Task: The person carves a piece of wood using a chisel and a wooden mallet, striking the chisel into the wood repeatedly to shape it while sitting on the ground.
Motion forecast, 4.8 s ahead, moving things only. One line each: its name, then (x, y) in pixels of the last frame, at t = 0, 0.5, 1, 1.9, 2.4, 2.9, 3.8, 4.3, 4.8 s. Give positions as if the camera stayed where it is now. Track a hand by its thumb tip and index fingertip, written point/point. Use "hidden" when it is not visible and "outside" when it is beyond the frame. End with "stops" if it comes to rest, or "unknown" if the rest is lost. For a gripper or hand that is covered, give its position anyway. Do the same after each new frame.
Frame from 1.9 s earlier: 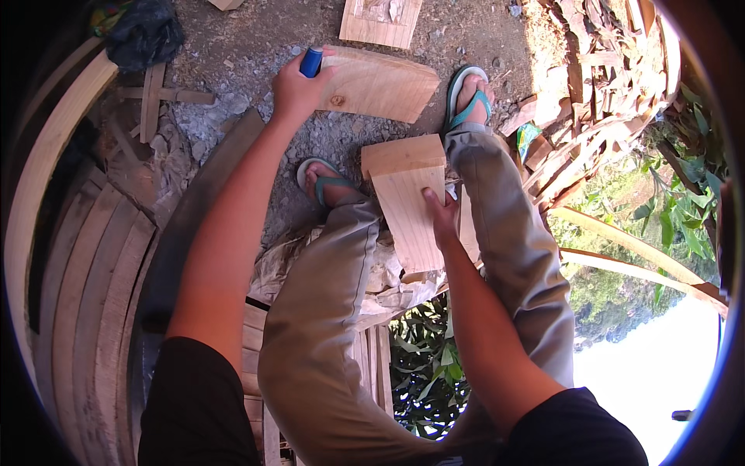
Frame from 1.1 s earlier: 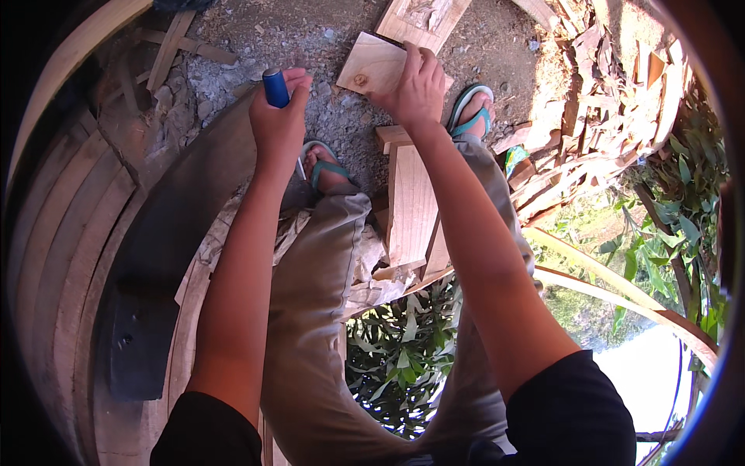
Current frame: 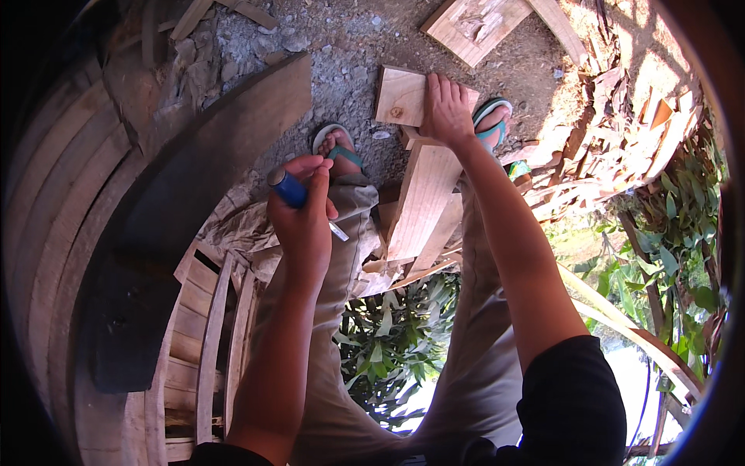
blue-handled chisel: (303, 199) (305, 197) (316, 193) (324, 179) (326, 171) (325, 172) (325, 168) (325, 171) (334, 169)
thick wooden block with a knot: (419, 99) (409, 112) (409, 138) stops
wooden stool seat with attached leg block: (421, 196) (421, 196) (421, 196) (418, 224) (415, 203) (411, 217) (406, 210) stops
left hand: (323, 170)/(318, 162) (327, 167)/(320, 159) (339, 163)/(333, 157) (347, 152)/(338, 143) (349, 146)/(341, 139) (347, 146)/(340, 138) (349, 140)/(343, 133) (349, 147)/(342, 140) (357, 146)/(350, 139)
right hand: (416, 119)/(432, 71) (414, 115)/(414, 87) (448, 174)/(455, 162) (449, 215)/(440, 213) (443, 185)/(436, 184) (435, 200)/(432, 199) (420, 192)/(418, 186) (410, 193)/(413, 187) (423, 187)/(425, 182)

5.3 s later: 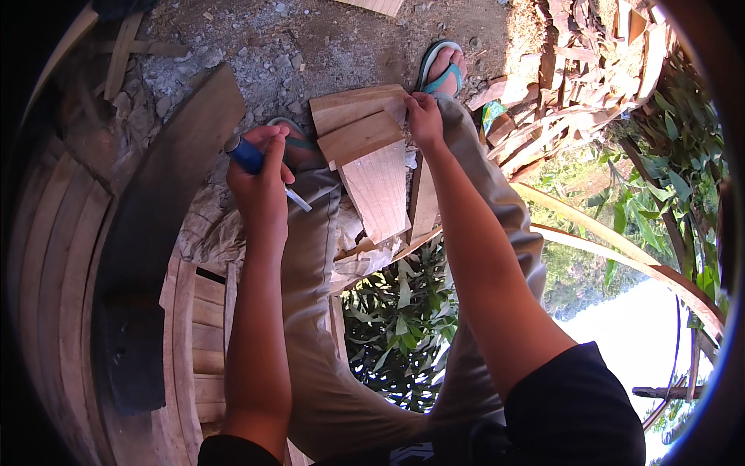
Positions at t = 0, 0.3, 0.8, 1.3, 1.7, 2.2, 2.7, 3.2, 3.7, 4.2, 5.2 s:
blue-handled chisel: (262, 167) (266, 168) (289, 156) (310, 45) (304, 18) stops
short thin scrap plank: (488, 93) (488, 93) (488, 93) (488, 96) (505, 72) (448, 55) (439, 52) (527, 162) hidden hidden hidden
left hand: (284, 133)/(277, 129) (289, 138)/(283, 132) (318, 125)/(313, 122) (340, 50)/(336, 43) (322, 54)/(312, 34) (373, 156)/(380, 118) (362, 171)/(390, 129) (341, 166)/(350, 136) (331, 169)/(348, 142) (327, 170)/(348, 143) (333, 169)/(355, 141)
right hand: (407, 94)/(412, 93) (403, 67)/(403, 81) (480, 95)/(475, 104) (490, 76)/(487, 83) (505, 76)/(509, 83) (434, 44)/(425, 45) (425, 56)/(426, 54) (517, 166)/(520, 163) (435, 53)/(441, 43) (429, 60)/(429, 48) (420, 58)/(417, 46)

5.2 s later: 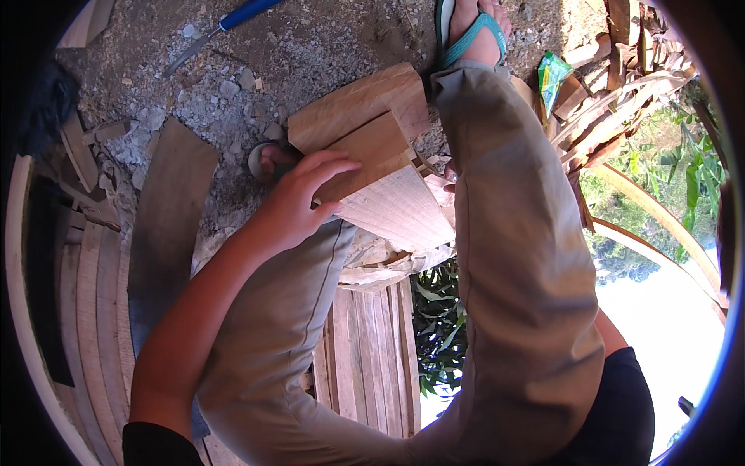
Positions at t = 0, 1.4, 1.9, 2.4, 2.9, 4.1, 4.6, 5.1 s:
wooden stool seat with attached leg block: (384, 186) (371, 197) (361, 200) (364, 198) (380, 175) (386, 181) stops
left hand: (336, 207)/(357, 165) (428, 265)/(444, 243) (410, 255)/(425, 228) (411, 251)/(424, 228) (427, 217)/(445, 194) outside unknown
right hand: (441, 12)/outside (447, 15)/outside (450, 23)/(435, 5) (448, 29)/(431, 10) (450, 27)/(431, 8) (530, 122)/(510, 108) unknown

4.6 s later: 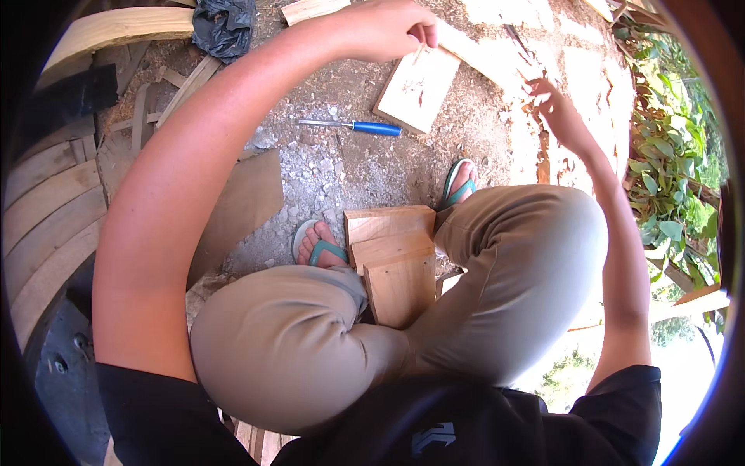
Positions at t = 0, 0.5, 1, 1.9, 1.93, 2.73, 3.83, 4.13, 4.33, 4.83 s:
blue-handled chisel: (353, 126) (353, 126) (353, 126) (353, 126) (353, 126) (346, 156) (318, 120) (329, 106) (333, 95) (313, 111)
long curved wooden stick: (480, 56) (480, 56) (480, 56) (442, 47) (441, 49) (416, 83) (385, 86) (376, 88) (388, 87) (387, 98)
wooden board with chiseled recess: (418, 89) (418, 89) (418, 89) (418, 89) (418, 89) (415, 143) (386, 149) (379, 152) stops
left hand: (422, 37)/(432, 41) (496, 46)/(451, 5) (358, 89)/(370, 63) (339, 149)/(345, 134) (339, 149)/(345, 134) (347, 176)/(363, 175) (323, 116)/(307, 99) (340, 100)/(320, 86) (344, 93)/(327, 78) (310, 93)/(294, 86)
right hand: (542, 107)/(529, 85) (562, 245)/(567, 211) (528, 231)/(523, 181) (433, 67)/(443, 37) (432, 69)/(442, 40) (419, 113)/(427, 80) (390, 116)/(389, 81) (376, 110)/(366, 82) (385, 111)/(371, 80) (389, 132)/(380, 74)

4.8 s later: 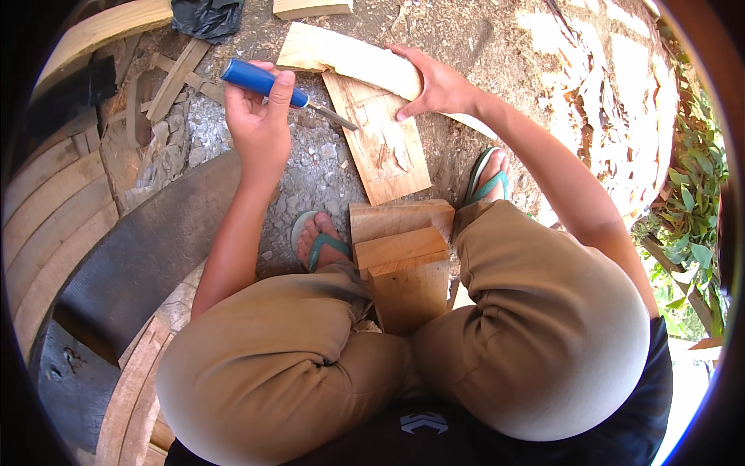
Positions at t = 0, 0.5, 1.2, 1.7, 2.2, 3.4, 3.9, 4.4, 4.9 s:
blue-handled chisel: (291, 94) (264, 127) (245, 122) (235, 122) (239, 111) (272, 75) (293, 49) (310, 40) (312, 37)
long curved wooden stick: (393, 72) (420, 58) (453, 44) (453, 44) (453, 44) (453, 44) (470, 55) (479, 57) (514, 84)
wooden board with chiseled recess: (380, 137) (380, 137) (379, 134) (409, 111) (365, 128) (349, 132) stops
left hand: (285, 73)/(268, 66) (270, 103)/(259, 99) (254, 99)/(242, 97) (258, 113)/(246, 109) (264, 102)/(252, 96) (284, 40)/(271, 47) (302, 15)/(294, 24) (296, 11)/(312, 2) (336, 11)/(320, 15)
right hand: (401, 113)/(390, 44) (419, 86)/(427, 47) (333, 105)/(352, 55) (405, 87)/(446, 55) (362, 145)/(396, 108) (453, 65)/(448, 52) (477, 88)/(488, 49) (487, 88)/(497, 63) (538, 116)/(528, 86)

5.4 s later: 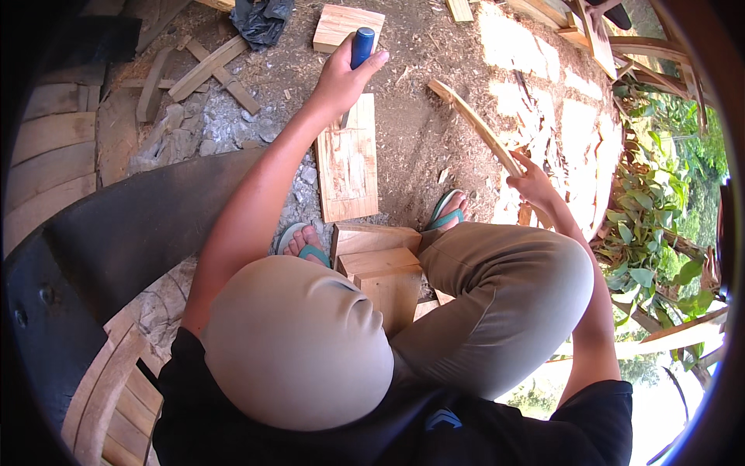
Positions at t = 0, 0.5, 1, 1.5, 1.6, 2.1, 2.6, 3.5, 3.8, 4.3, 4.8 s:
blue-handled chisel: (357, 65) (348, 64) (344, 69) (340, 74) (330, 76) (358, 92) (360, 90) (355, 86) (342, 94) (334, 78) (368, 58)
long curved wooden stick: (498, 149) (501, 146) (500, 144) (516, 99) (481, 97) (470, 118) (470, 118) (470, 118) (470, 118) (476, 104) (501, 93)
left hand: (385, 54)/(373, 54) (373, 52)/(360, 54) (372, 62)/(360, 63) (363, 68)/(350, 67) (358, 69)/(346, 69) (380, 96)/(364, 91) (385, 103)/(368, 85) (379, 95)/(364, 85) (363, 86)/(352, 83) (354, 60)/(346, 59) (383, 59)/(375, 65)
right hand: (510, 182)/(515, 154) (531, 177)/(520, 137) (527, 174)/(518, 135) (530, 152)/(529, 106) (512, 157)/(516, 119) (540, 196)/(521, 188) (489, 383)/(538, 377) (681, 311)/(670, 287) (509, 169)/(514, 143) (474, 150)/(490, 123) (514, 143)/(526, 121)

